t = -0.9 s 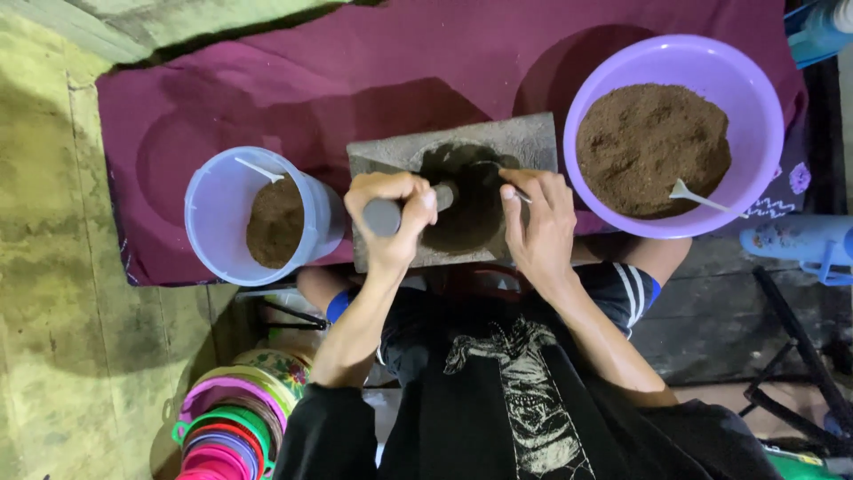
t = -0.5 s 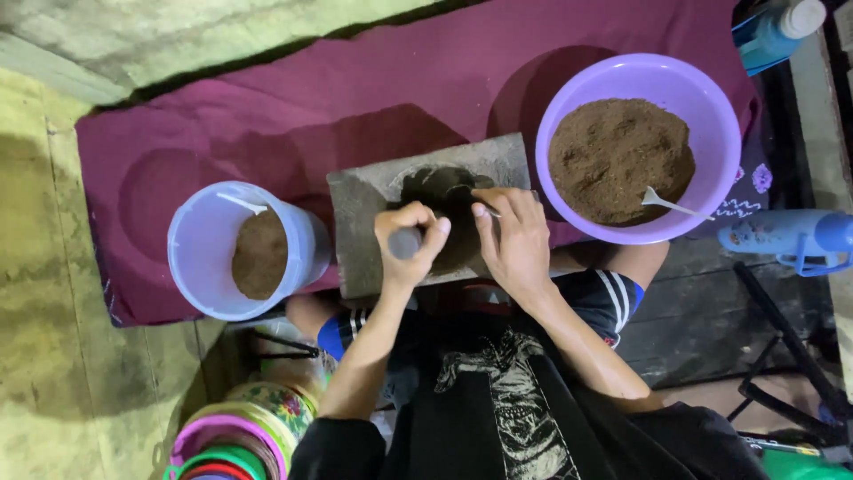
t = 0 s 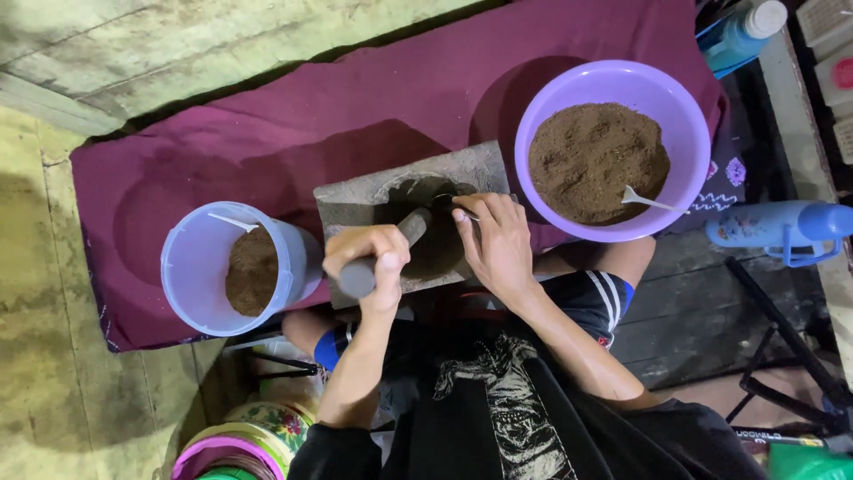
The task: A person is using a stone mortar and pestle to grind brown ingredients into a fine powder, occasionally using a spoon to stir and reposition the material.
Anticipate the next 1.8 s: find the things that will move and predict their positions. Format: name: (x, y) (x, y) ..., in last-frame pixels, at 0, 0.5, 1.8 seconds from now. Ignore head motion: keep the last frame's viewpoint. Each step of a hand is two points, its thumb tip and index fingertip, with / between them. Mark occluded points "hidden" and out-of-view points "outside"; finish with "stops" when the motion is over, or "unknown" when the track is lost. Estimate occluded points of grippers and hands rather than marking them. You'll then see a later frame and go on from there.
left hand: (399, 241)/(391, 276) (411, 231)/(403, 261) (397, 234)/(398, 259)

